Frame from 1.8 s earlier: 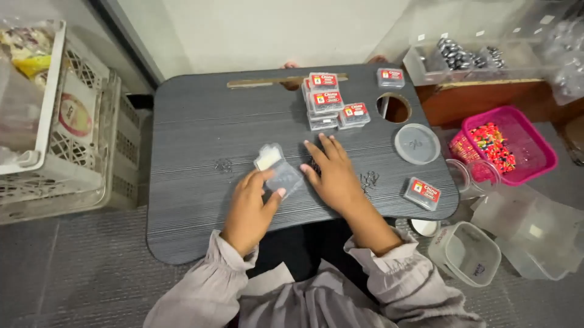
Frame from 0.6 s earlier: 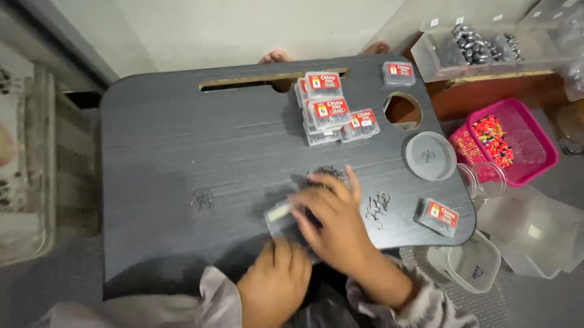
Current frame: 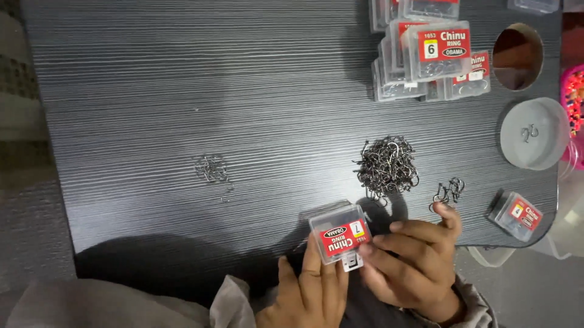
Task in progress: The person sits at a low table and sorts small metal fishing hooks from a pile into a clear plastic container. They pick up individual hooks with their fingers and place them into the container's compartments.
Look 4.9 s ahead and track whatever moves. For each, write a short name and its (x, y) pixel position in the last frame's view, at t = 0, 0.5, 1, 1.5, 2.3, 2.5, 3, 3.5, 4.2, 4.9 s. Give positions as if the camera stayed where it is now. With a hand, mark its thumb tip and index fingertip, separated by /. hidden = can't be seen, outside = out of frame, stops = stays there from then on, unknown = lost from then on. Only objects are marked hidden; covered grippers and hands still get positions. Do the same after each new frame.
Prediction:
clear plastic hinged hook box: (339, 233) (329, 207) (331, 195) (332, 230) stops
small metal fishing hook: hidden hidden hidden hidden (382, 228) (386, 230) (398, 223) (410, 217) (415, 241) (436, 284)
left hand: (343, 260)/(322, 239) (346, 262)/(346, 253) (342, 245)/(354, 233) (337, 272)/(362, 195) (312, 285)/(344, 200) (308, 291)/(344, 201) (308, 288)/(345, 198) (321, 294)/(346, 197) outside (446, 295)/(444, 291)
right hand: (364, 253)/(365, 252) (405, 186)/(416, 170) (412, 185)/(419, 181) (400, 198)/(413, 180) (379, 235)/(392, 237) (389, 241)/(397, 243) (407, 243)/(419, 246) (442, 225)/(451, 224) (436, 255)/(438, 254) (449, 236)/(463, 220)

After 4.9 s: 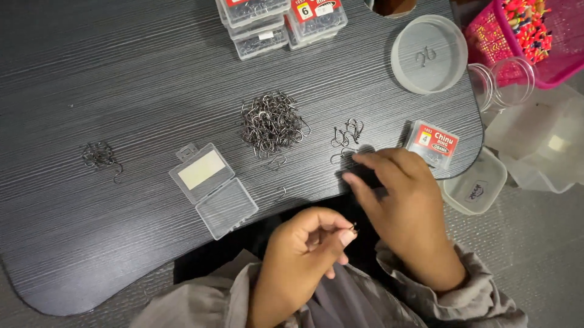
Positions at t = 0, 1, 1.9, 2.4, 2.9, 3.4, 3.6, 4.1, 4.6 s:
small metal fishing hook: (353, 228) (342, 218) (345, 239) (343, 239) (344, 236) (340, 227) (341, 228) (344, 203) hidden
small metal fishing hook: (349, 152) (346, 217) (347, 235) (347, 234) (349, 234) (346, 229) (346, 230) (357, 191) (367, 159)
left hand: (349, 233)/(350, 230) (341, 224)/(339, 225) (341, 235)/(337, 243) (341, 241)/(342, 230) (340, 238)/(340, 232) (333, 233)/(332, 227) (332, 232)/(330, 227) (334, 224)/(336, 204) (219, 254)/(214, 242)
right hand: (350, 176)/(358, 156) (351, 226)/(349, 224) (357, 240)/(353, 234) (357, 237)/(358, 232) (355, 239)/(357, 236) (349, 231)/(356, 226) (348, 239)/(355, 228) (360, 205)/(360, 203) (374, 165)/(372, 167)

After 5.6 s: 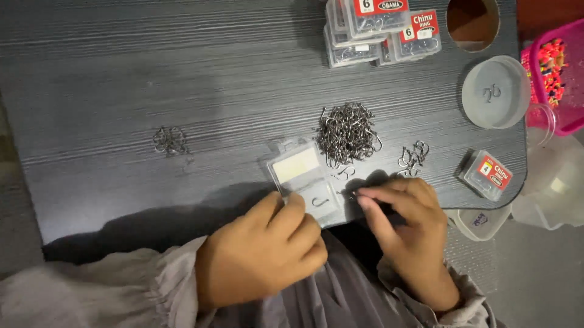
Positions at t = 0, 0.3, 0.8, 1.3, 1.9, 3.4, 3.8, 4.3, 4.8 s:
left hand: (313, 243)/(307, 239) (301, 237)/(298, 233) (304, 240)/(297, 238) (300, 221)/(305, 216) (300, 206)/(304, 218) (297, 216)/(305, 220) (296, 216)/(305, 219) (302, 213)/(307, 218) (301, 213)/(310, 217)
right hand: (361, 201)/(361, 192) (366, 195)/(360, 179) (364, 200)/(372, 180) (366, 203)/(369, 198) (364, 200)/(372, 188) (378, 155)/(380, 152) (377, 202)/(378, 193) (353, 203)/(361, 200) (359, 187)/(364, 173)

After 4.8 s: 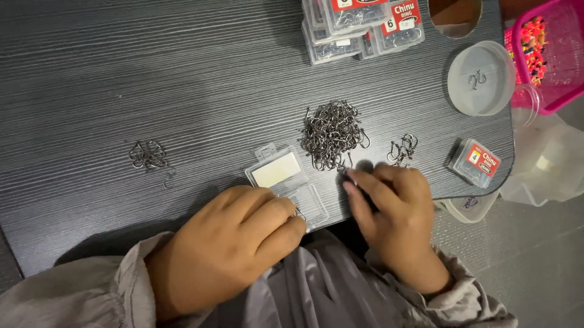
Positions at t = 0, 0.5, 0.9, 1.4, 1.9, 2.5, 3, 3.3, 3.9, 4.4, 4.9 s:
small metal fishing hook: (349, 162) (353, 180) (352, 177) (352, 178) hidden hidden hidden hidden hidden hidden hidden
right hand: (349, 185)/(353, 170) (364, 199)/(365, 180) (353, 212)/(352, 201) (359, 186)/(363, 170) (341, 202)/(346, 189) (337, 173)/(348, 161) (338, 176)/(344, 167) (365, 184)/(369, 178) (347, 201)/(355, 196) (345, 212)/(353, 207) (342, 181)/(349, 180)

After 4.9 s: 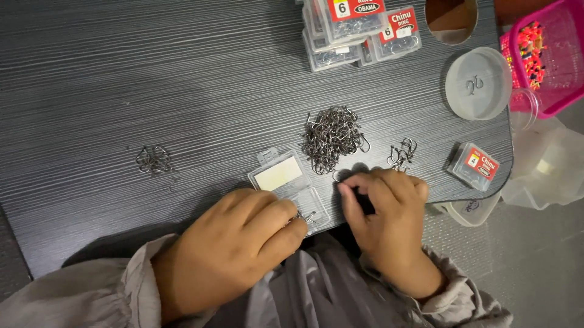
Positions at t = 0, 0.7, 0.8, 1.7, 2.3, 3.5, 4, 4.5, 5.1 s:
clear plastic hinged hook box: (287, 191) (270, 188) (267, 188) (282, 189) (282, 189) (286, 188) stops
left hand: (291, 228)/(301, 225) (277, 221)/(294, 222) (272, 220)/(294, 221) (293, 237)/(296, 223) (279, 216)/(298, 223) (277, 214)/(301, 222) (283, 225)/(300, 222) (297, 232)/(299, 222) (287, 235)/(293, 210)
right hand: (342, 185)/(349, 184) (277, 231)/(300, 231) (277, 224)/(297, 233) (308, 219)/(319, 213) (344, 165)/(349, 160) (365, 204)/(370, 194) (361, 205)/(364, 198) (357, 191)/(360, 178) (328, 259)/(333, 242)

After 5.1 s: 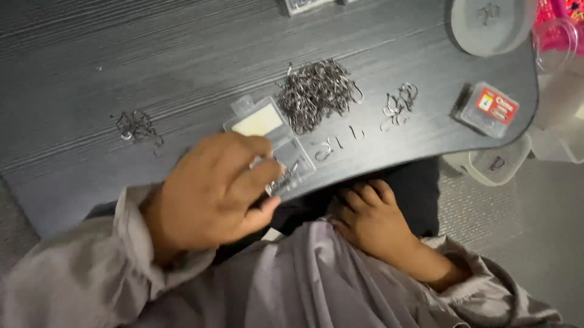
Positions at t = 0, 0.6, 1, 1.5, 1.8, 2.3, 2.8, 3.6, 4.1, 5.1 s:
clear plastic hinged hook box: (270, 146) (281, 153) (279, 156) (279, 152) (265, 141) (267, 141) (270, 161) stops
small metal fishing hook: hidden hidden hidden hidden hidden hidden (369, 110) (368, 213) (369, 222) hidden
left hand: (276, 196)/(275, 167) (290, 202)/(281, 158) (286, 201)/(285, 157) (281, 202)/(288, 163) (280, 196)/(283, 172) (286, 204)/(285, 170) (346, 248)/(334, 217) (358, 218)/(356, 217) (371, 230)/(374, 214) (360, 241)/(361, 220)
right hand: (332, 222)/(337, 205) (287, 142)/(287, 137) (291, 158)/(293, 156) (311, 217)/(314, 213) (354, 134)/(355, 127) (370, 93)/(372, 93) (378, 124)/(381, 125) (377, 223)/(380, 221) (385, 229)/(392, 227) (369, 227)/(364, 218)

